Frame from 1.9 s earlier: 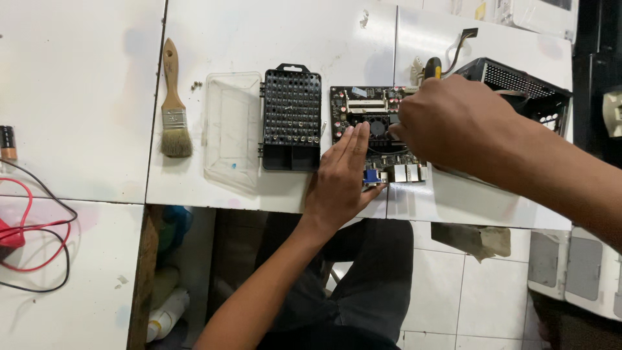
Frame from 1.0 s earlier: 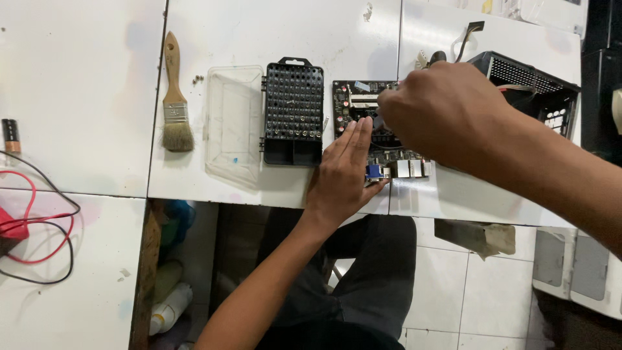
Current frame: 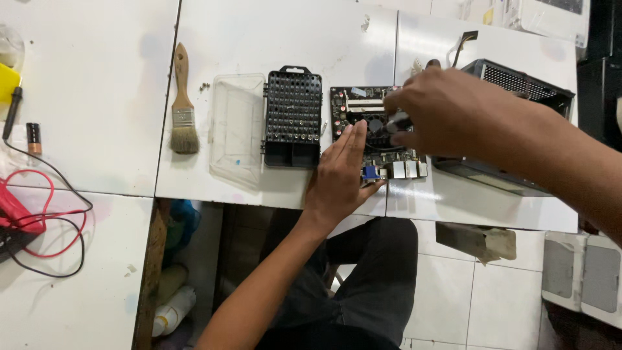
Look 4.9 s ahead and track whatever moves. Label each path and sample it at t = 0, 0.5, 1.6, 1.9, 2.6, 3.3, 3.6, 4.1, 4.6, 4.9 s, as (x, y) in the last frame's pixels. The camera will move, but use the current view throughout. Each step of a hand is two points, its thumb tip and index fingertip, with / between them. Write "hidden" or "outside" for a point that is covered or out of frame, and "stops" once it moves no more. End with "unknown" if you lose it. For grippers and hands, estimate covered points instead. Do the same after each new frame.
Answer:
precision screwdriver: (398, 121) (385, 124) (392, 127) (385, 122) (385, 125) (393, 131) (392, 127) (377, 126) (392, 123) (390, 128)
right hand: (401, 143)/(392, 122) (408, 131)/(392, 132) (390, 132)/(427, 135) (405, 117)/(417, 125) (399, 131)/(413, 135) (419, 128)/(385, 124) (385, 141)/(406, 132) (399, 125)/(401, 136) (390, 128)/(419, 141) (390, 132)/(416, 141)

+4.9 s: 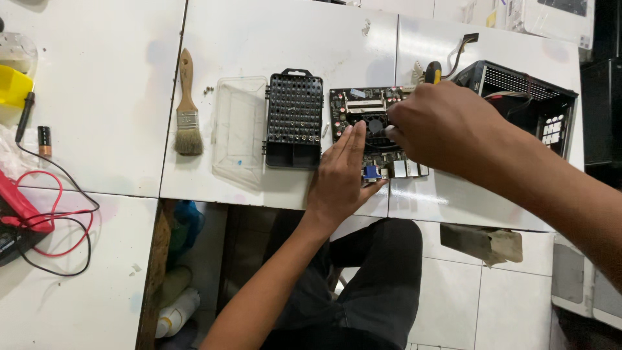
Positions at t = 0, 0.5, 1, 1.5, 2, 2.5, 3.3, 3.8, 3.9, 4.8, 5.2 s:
precision screwdriver: (392, 128) (414, 99) (402, 109) (390, 104) (380, 106) (389, 101) (382, 108) (383, 105) (386, 103) (383, 102) (387, 108)
right hand: (391, 133)/(417, 141) (408, 106)/(408, 100) (402, 110)/(400, 114) (384, 101)/(420, 104) (372, 87)/(408, 96) (385, 92)/(428, 101) (397, 95)/(402, 115) (389, 112)/(399, 108) (386, 102)/(422, 108) (385, 79)/(415, 95) (391, 113)/(421, 118)

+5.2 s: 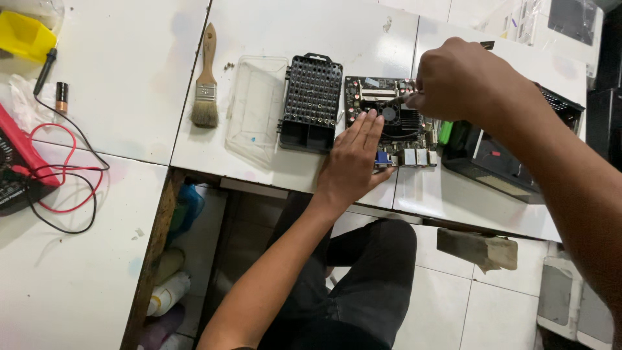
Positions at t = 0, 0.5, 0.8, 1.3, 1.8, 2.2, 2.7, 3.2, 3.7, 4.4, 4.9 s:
precision screwdriver: (404, 98) (402, 97) (406, 92) (403, 92) (396, 92) (401, 91) (400, 93) (399, 93) (398, 96) (422, 99) (434, 89)
left hand: (393, 170)/(383, 118) (393, 170)/(382, 119) (393, 171)/(382, 119) (393, 170)/(382, 119) (393, 172)/(381, 119) (393, 171)/(381, 118) (393, 171)/(381, 118) (393, 172)/(383, 119) (391, 171)/(381, 119) (391, 169)/(385, 143) (398, 168)/(376, 142)
right hand: (408, 103)/(436, 111) (428, 90)/(430, 108) (406, 101)/(405, 92) (400, 104)/(418, 95) (394, 102)/(394, 72) (400, 77)/(452, 90) (399, 78)/(434, 90) (396, 99)/(399, 70) (403, 116)/(427, 109) (417, 100)/(434, 107) (438, 110)/(423, 132)

